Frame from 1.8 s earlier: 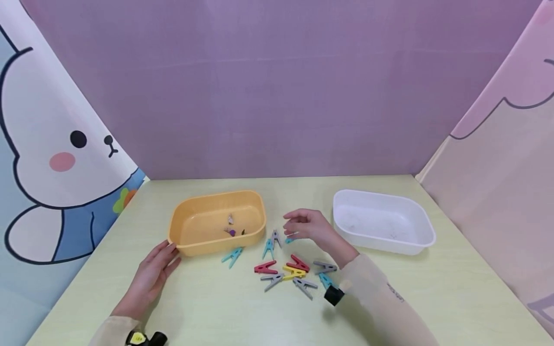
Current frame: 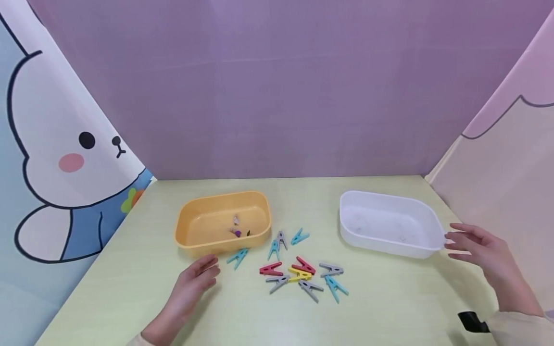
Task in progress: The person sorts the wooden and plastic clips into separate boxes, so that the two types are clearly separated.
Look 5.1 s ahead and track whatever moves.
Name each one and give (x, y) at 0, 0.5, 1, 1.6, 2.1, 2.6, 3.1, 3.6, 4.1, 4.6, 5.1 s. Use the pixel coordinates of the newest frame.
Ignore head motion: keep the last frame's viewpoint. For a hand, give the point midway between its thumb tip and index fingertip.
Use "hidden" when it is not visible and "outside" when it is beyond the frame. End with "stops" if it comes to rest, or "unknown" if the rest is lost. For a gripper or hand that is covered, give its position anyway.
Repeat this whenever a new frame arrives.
turquoise plastic clothespin: (239, 257) (239, 257) (242, 259) (244, 257) (244, 258) (261, 251) (289, 230) (315, 216) (337, 210) (352, 213) (352, 218)
left hand: (213, 262) (228, 265) (240, 267) (243, 267) (242, 266) (255, 256) (283, 234) (310, 219) (332, 213) (348, 215) (350, 213)
right hand: (452, 231) (458, 235) (452, 233) (444, 239) stops

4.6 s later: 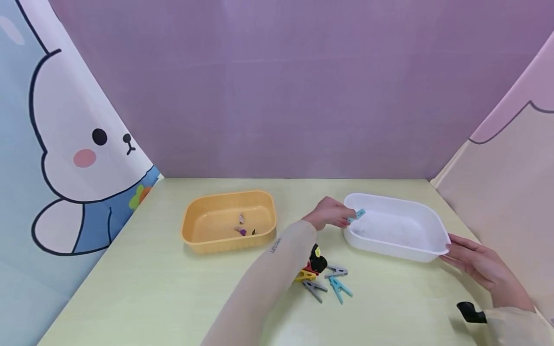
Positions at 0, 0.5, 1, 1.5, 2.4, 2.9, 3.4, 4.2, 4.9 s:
turquoise plastic clothespin: (357, 214) (357, 220) (362, 232) stops
left hand: (353, 217) (355, 215) (353, 215) (343, 209) (303, 230) (287, 251) (272, 259) (266, 269) (269, 262)

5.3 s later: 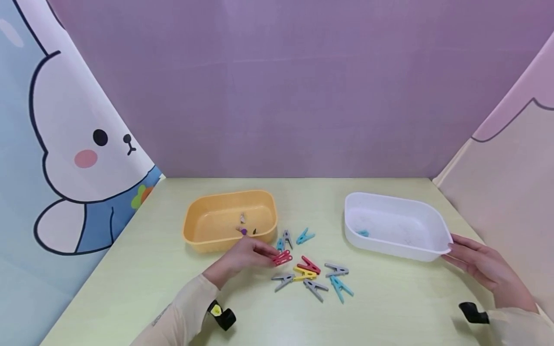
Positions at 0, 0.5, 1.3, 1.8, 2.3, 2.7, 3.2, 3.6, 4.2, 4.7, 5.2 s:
red plastic clothespin: (282, 258) (299, 251) (317, 233) (331, 219) (350, 211) (359, 210) (363, 212) (359, 225) stops
left hand: (276, 260) (292, 253) (310, 235) (324, 221) (343, 214) (352, 213) (358, 213) (357, 213) (358, 212) (354, 212) (339, 215)

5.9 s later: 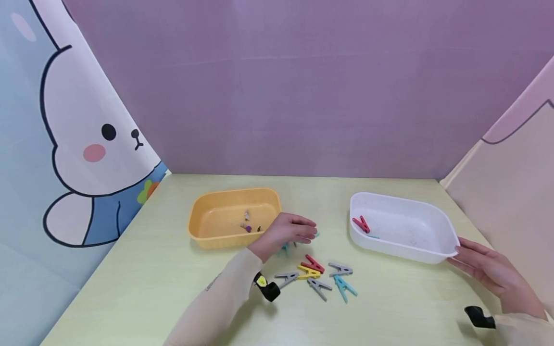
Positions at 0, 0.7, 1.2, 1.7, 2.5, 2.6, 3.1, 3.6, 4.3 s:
turquoise plastic clothespin: (284, 250) (284, 250) (284, 250) (287, 245) (305, 239) (307, 237) (311, 235) (311, 233) (311, 241)
gray plastic clothespin: (291, 235) (291, 235) (291, 235) (291, 235) (308, 231) (311, 231) (315, 228) stops
turquoise plastic clothespin: (310, 235) (310, 235) (310, 235) (310, 235) (318, 229) stops
left hand: (314, 227) (289, 249) (273, 255) (283, 252) (305, 243) (307, 241) (313, 242) (312, 244) (314, 237)

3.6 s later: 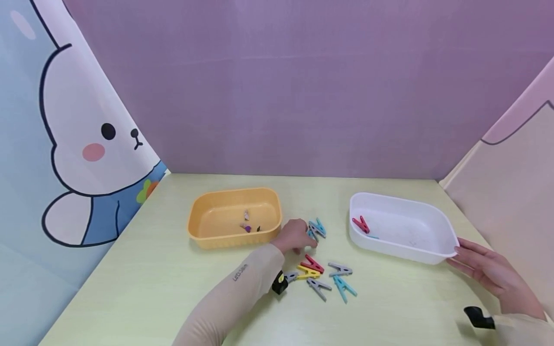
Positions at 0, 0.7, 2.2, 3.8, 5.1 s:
turquoise plastic clothespin: (311, 234) (310, 241) (357, 213) (390, 232) (390, 232)
left hand: (311, 244) (314, 238) (358, 210) (371, 217) (333, 218)

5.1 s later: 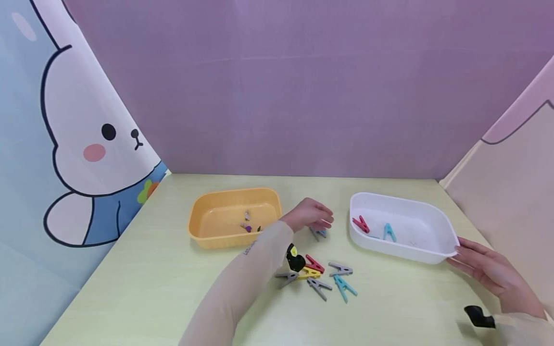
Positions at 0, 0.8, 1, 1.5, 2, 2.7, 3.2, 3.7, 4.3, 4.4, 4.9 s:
gray plastic clothespin: (314, 234) (314, 234) (314, 234) (316, 236) (312, 236) (317, 230) (324, 220) (338, 208) (360, 204) (364, 205) (373, 211)
left hand: (332, 218) (314, 229) (315, 228) (315, 234) (316, 232) (319, 224) (324, 215) (337, 203) (359, 199) (362, 200) (372, 207)

